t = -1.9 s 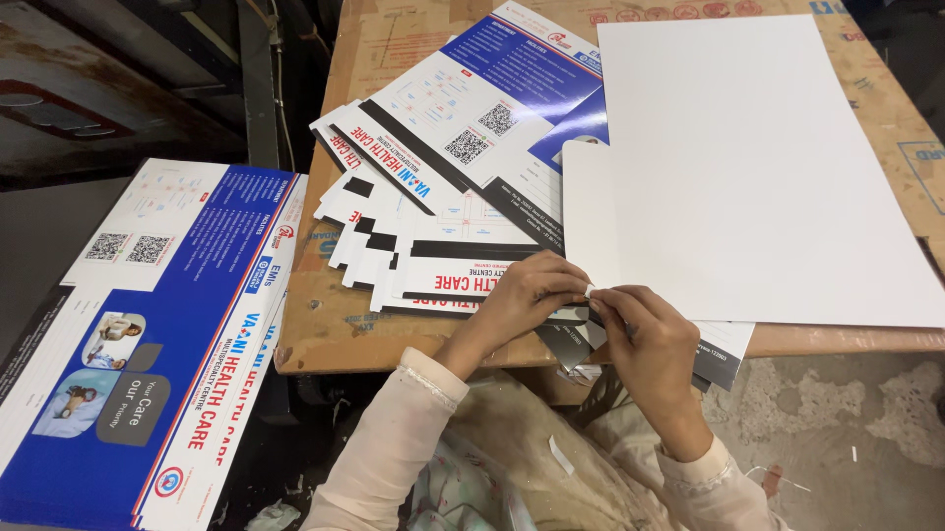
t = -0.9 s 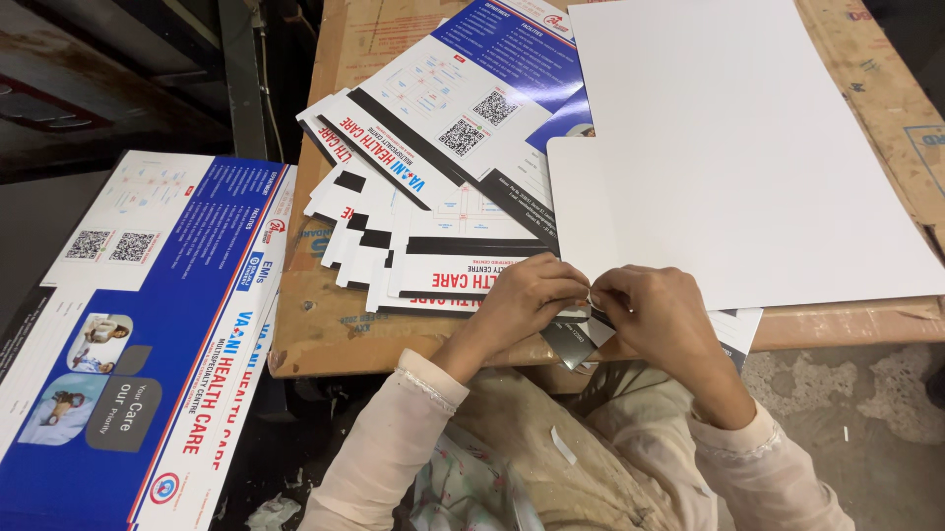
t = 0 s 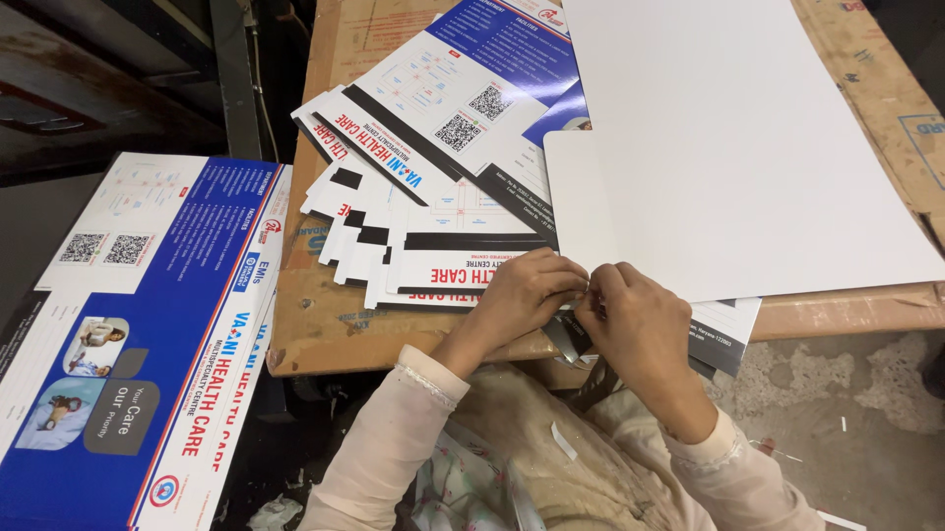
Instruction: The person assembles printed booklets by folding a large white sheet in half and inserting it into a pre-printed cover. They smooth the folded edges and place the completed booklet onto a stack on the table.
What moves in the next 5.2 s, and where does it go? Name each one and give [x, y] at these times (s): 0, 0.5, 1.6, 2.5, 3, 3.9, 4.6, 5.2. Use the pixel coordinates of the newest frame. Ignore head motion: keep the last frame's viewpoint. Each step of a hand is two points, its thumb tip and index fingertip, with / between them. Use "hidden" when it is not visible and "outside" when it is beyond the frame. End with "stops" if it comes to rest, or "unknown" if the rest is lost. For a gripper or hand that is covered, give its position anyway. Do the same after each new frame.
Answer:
printed health care folder with white inside: [719, 140] [727, 154] [742, 156] [433, 231] [430, 213] [451, 194] stops
left hand: [574, 294]/[582, 287] [578, 300]/[578, 291] [582, 297]/[583, 287] [571, 333]/[564, 294] [558, 309]/[553, 263] [600, 290]/[600, 260] [566, 268]/[594, 233] [558, 274]/[592, 236]
right hand: [589, 296]/[602, 293] [861, 406]/[871, 387] [926, 466]/[937, 455] [645, 326]/[652, 317] [639, 323]/[662, 297] [629, 341]/[642, 312] [511, 395]/[568, 313] [545, 384]/[606, 308]

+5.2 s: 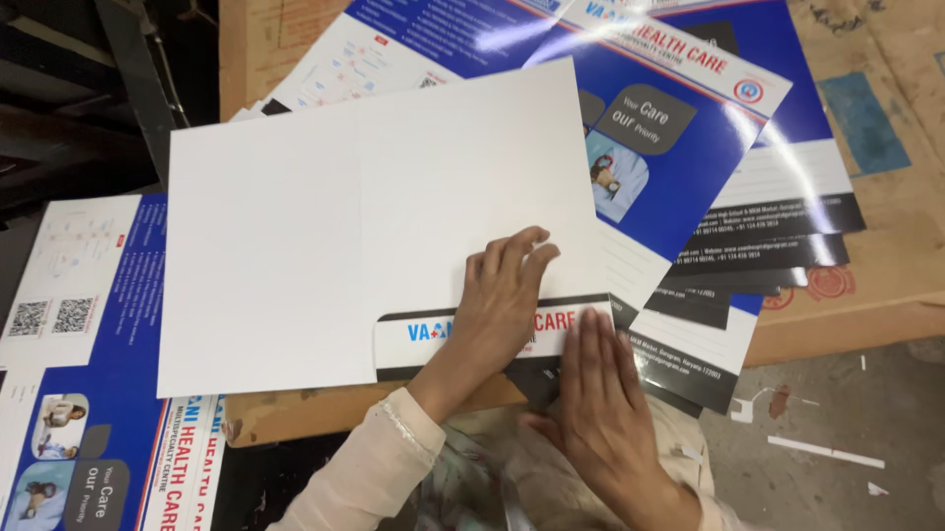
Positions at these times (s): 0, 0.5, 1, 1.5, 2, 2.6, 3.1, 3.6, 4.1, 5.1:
printed health care folder with white inside: [376, 232] [370, 232] [382, 229] [381, 233] [395, 226] [401, 338] outside [104, 371] [106, 383] [106, 383]
printed health care folder with white inside: [583, 103] [583, 103] [583, 103] [583, 103] [583, 103] [583, 103] [583, 103] [583, 103] [479, 144] [323, 73]
left hand: [519, 295]/[550, 250] [587, 317]/[583, 270] [433, 272]/[409, 230] [433, 278]/[415, 236] [430, 283]/[399, 250] outside outside [28, 517]/outside [146, 471]/[170, 407] [455, 273]/[468, 220]
right hand: [516, 422]/[576, 330] [534, 429]/[593, 344] [464, 461]/[507, 346] [454, 350]/[494, 249] [561, 411]/[573, 319] [648, 316]/[649, 234] [500, 194]/[535, 64] [564, 299]/[573, 244] [584, 299]/[581, 269] [566, 403]/[542, 386]

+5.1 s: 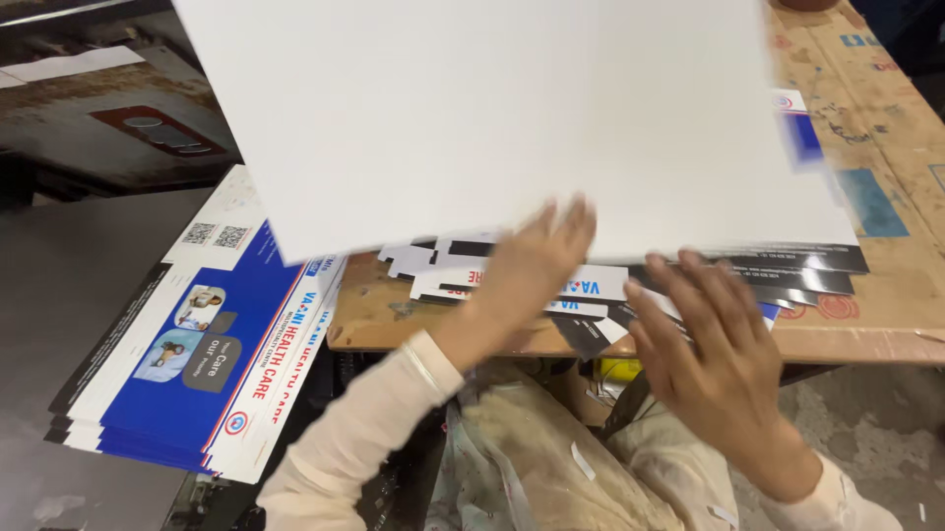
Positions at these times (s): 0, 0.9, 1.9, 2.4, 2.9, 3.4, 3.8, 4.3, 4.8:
printed health care folder with white inside: [509, 96] [539, 200] [545, 175] [498, 193] [695, 206] [672, 187] [681, 158] [673, 123] [706, 136]
left hand: [561, 246]/[585, 203] [620, 298]/[634, 230] [585, 261]/[577, 226] [533, 309]/[520, 261] [579, 307]/[583, 269] [585, 319]/[588, 306] [597, 303]/[585, 267] [576, 315]/[590, 267] [592, 321]/[599, 289]
right hand: [645, 319]/[639, 282] [672, 304]/[670, 278] [640, 283]/[661, 222] [701, 329]/[700, 296] [613, 306]/[603, 296] [622, 322]/[609, 307] [609, 300]/[623, 281] [621, 315]/[630, 294] [622, 308]/[625, 301]

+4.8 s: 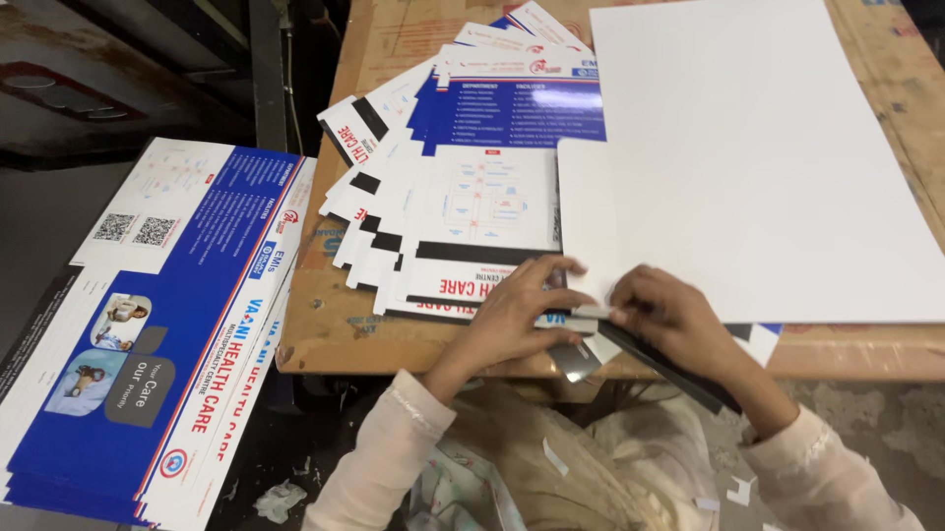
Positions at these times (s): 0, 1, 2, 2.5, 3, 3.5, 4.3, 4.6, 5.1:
printed health care folder with white inside: [746, 155] [732, 191] [737, 190] [737, 186] [732, 192] [749, 207] [494, 205] [500, 194] [496, 192]
left hand: [578, 336]/[587, 301] [572, 337]/[585, 336] [566, 339]/[582, 341] [569, 339]/[581, 338] [575, 337]/[580, 337] [593, 359]/[600, 350] [694, 321]/[683, 308] [686, 324]/[669, 317] [672, 303]/[659, 278]
right hand: [612, 320]/[615, 311] [603, 347]/[602, 336] [604, 347]/[606, 338] [596, 349]/[600, 342] [823, 387]/[844, 391] [643, 378]/[650, 357] [690, 354]/[736, 318] [679, 351]/[709, 324] [673, 338]/[692, 326]

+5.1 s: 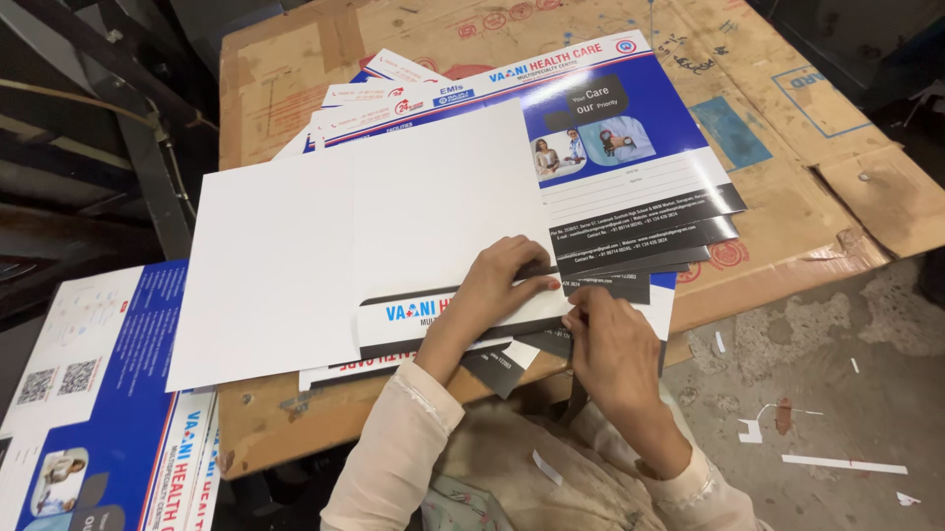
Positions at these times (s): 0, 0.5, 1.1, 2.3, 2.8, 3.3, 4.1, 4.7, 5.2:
printed health care folder with white inside: [357, 243] [358, 226] [358, 225] [367, 218] [363, 221] [361, 222] [350, 238] [353, 261] [360, 255]
left hand: [558, 286]/[540, 267] [556, 285]/[539, 268] [541, 271]/[532, 256] [560, 288]/[540, 270] [558, 291]/[551, 270] [558, 288]/[556, 261] [541, 275]/[548, 240] [421, 295]/[399, 263] [412, 302]/[394, 271]
right hand: [567, 318]/[578, 301] [565, 324]/[566, 306] [484, 407]/[508, 343] [566, 318]/[575, 314] [559, 326]/[575, 325] [547, 360]/[548, 326] [517, 367]/[552, 299] [529, 355]/[558, 281] [409, 438]/[438, 328]

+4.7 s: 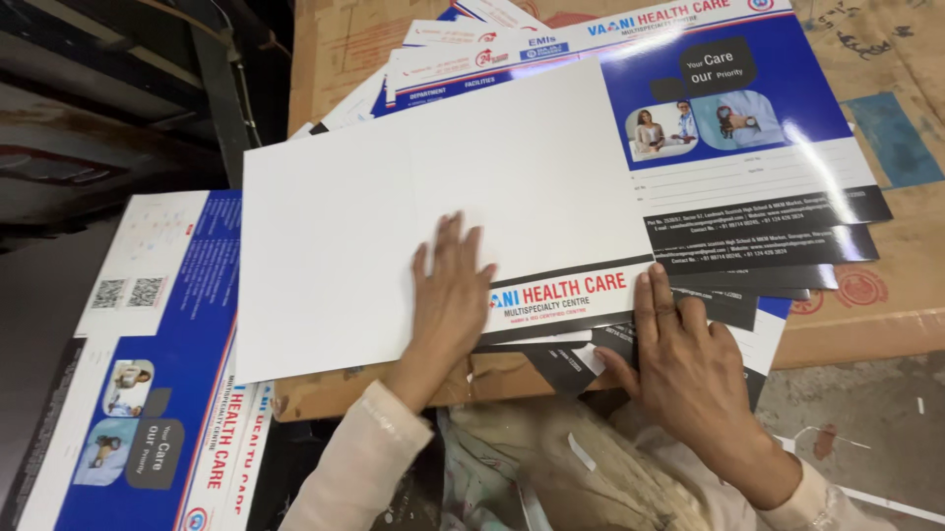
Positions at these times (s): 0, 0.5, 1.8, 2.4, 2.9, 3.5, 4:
printed health care folder with white inside: [428, 218] [436, 214] [434, 225] [441, 220] [439, 240] [426, 263] [210, 387]
left hand: [493, 264]/[474, 226] [482, 269]/[466, 233] [489, 267]/[473, 230] [491, 262]/[471, 224] [432, 401]/[391, 337] [216, 429]/[72, 399] outside
right hand: [604, 348]/[652, 274] [468, 412]/[511, 304] [454, 324]/[466, 206] [575, 263]/[585, 180] [610, 417]/[616, 318] [711, 300]/[705, 257] [353, 62]/outside

